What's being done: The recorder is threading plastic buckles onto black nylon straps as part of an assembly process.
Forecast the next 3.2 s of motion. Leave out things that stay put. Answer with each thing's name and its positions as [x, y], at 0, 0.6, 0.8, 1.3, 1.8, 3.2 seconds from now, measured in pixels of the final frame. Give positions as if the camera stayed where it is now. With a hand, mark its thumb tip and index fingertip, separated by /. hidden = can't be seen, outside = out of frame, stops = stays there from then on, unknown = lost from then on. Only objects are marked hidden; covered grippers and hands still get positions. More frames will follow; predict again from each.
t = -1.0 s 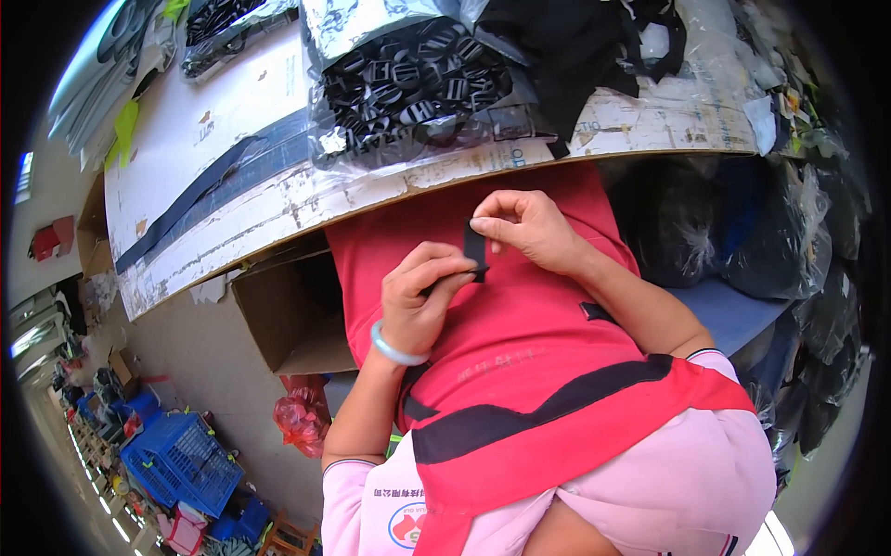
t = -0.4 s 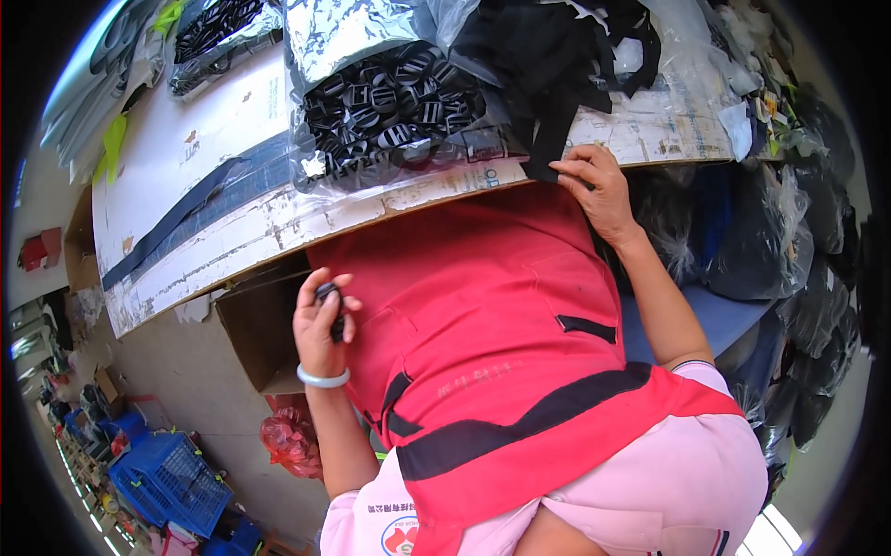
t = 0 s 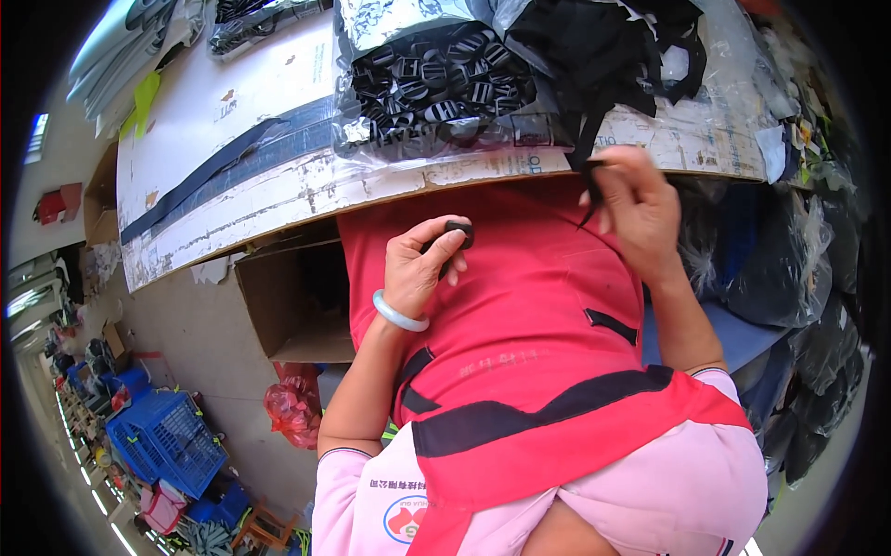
short black nylon strap: [590, 192] [489, 257] [484, 253] [462, 233] [486, 216] [358, 299]
black plastic buckle: [459, 232] [457, 247] [451, 246] [473, 251] [457, 211] [347, 313]
black plastic buckle: [389, 289] [441, 277] [439, 277] [447, 273] hidden hidden
left hand: [456, 235]/[463, 227] [445, 239]/[463, 227] [442, 237]/[463, 226] [455, 235]/[466, 219] [450, 221]/[456, 212] [337, 312]/[340, 297]
right hand: [598, 177]/[592, 165] [481, 238]/[482, 248] [483, 237]/[482, 245] [475, 228]/[469, 229] [497, 228]/[503, 231] [529, 201]/[530, 183]

